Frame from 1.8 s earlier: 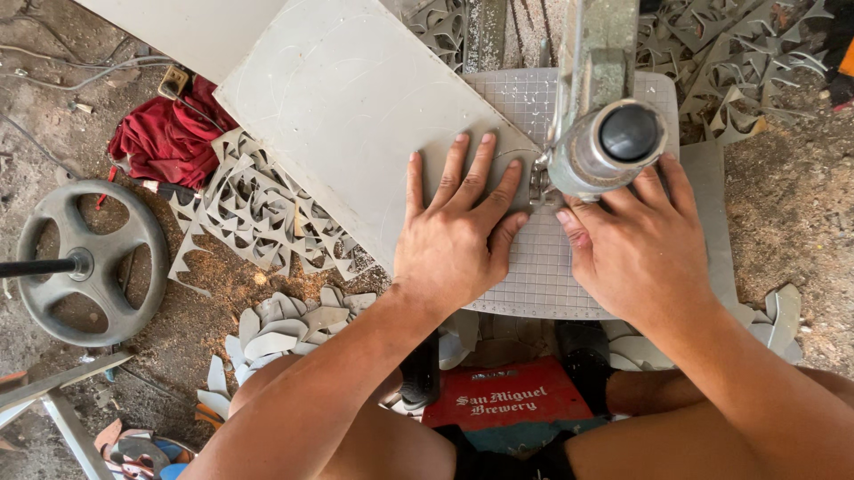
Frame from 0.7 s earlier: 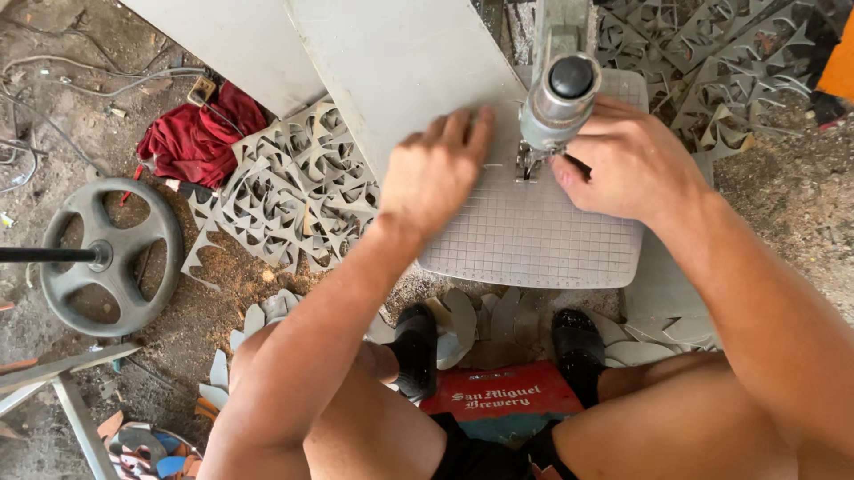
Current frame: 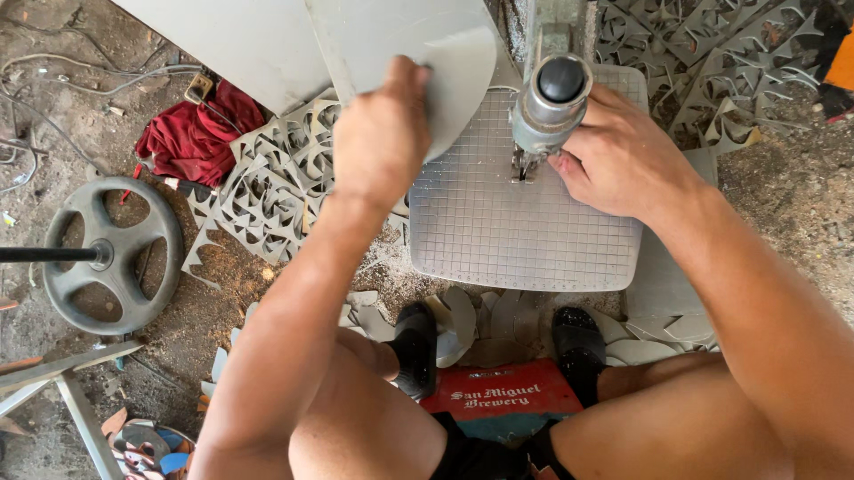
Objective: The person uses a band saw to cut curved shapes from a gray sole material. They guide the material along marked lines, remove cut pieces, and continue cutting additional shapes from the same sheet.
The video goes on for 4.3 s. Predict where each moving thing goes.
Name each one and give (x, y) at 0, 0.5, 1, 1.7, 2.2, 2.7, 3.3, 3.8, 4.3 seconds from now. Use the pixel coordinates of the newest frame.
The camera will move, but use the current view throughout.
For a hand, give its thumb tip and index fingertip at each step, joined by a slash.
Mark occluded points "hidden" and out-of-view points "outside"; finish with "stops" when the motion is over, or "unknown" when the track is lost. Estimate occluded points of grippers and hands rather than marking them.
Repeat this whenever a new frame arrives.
large gray sheet of sole material: (387, 33) (387, 33) (633, 85) (661, 180) (669, 171) (669, 154) (670, 141) (675, 132) (690, 168)
curved gray sole piece: (447, 80) (502, 319) hidden hidden hidden hidden hidden hidden hidden
left hand: (421, 72)/(410, 86) (511, 287)/(492, 287) (512, 238)/(503, 223) (484, 248)/(496, 242) (483, 239)/(499, 232) (477, 226)/(495, 224) (498, 217)/(498, 203) (503, 203)/(497, 185) (501, 188)/(490, 162)
right hand: (552, 157)/(540, 142) (566, 191)/(571, 180) (533, 255)/(534, 252) (552, 267)/(577, 204) (554, 251)/(577, 188) (551, 241)/(578, 177) (554, 229)/(588, 171) (550, 215)/(581, 146) (552, 218)/(595, 163)

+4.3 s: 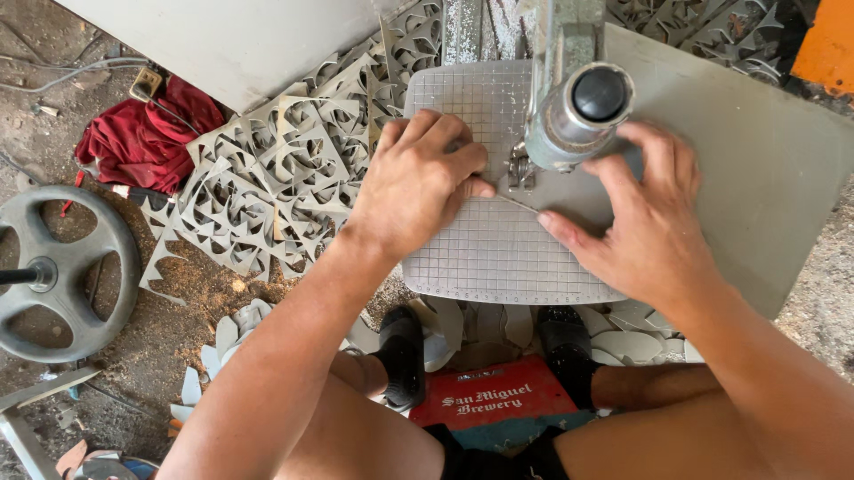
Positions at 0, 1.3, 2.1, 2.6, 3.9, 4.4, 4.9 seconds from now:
large gray sheet of sole material: (681, 167) (657, 222) (647, 225) (621, 268) (469, 274) (472, 258) (472, 240)
left hand: (491, 193)/(478, 165) (498, 147)/(499, 102) (495, 139)/(508, 88) (530, 338)/(525, 344) (476, 339)/(479, 269) (486, 316)/(495, 249) (485, 301)/(503, 230)
right hand: (545, 221)/(587, 164) (534, 234)/(581, 181) (557, 218)/(578, 109) (549, 214)/(588, 149) (549, 284)/(555, 235) (557, 259)/(563, 212) (555, 241)/(562, 192)

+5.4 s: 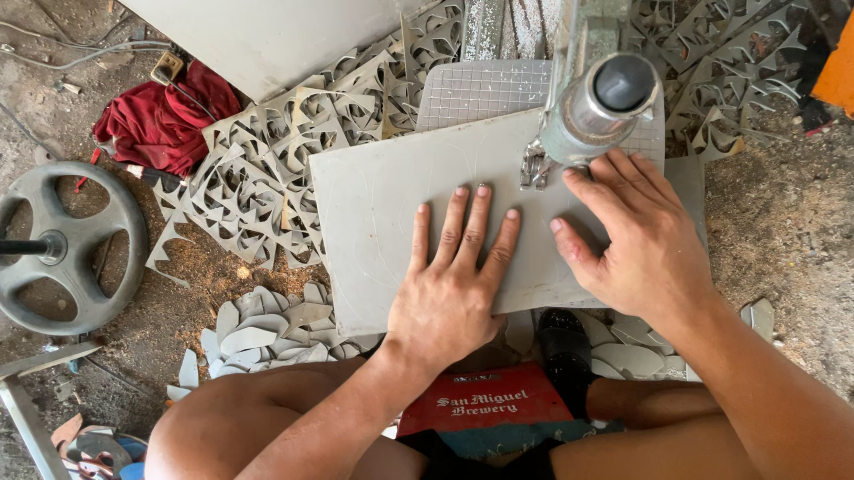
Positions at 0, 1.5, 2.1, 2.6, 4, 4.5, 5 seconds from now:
large gray sheet of sole material: (480, 213) (480, 145) (483, 125) (494, 101) (541, 66) (575, 59) (646, 63)
left hand: (499, 307)/(511, 210) (497, 263)/(500, 136) (497, 237)/(500, 111) (490, 219)/(498, 89) (494, 164)/(488, 71) (502, 146)/(503, 61) (521, 128)/(523, 52)
right hand: (559, 225)/(573, 177) (592, 201)/(576, 162) (595, 186)/(590, 166) (583, 180)/(583, 133) (578, 231)/(601, 145) (592, 219)/(590, 154) (579, 236)/(577, 120)

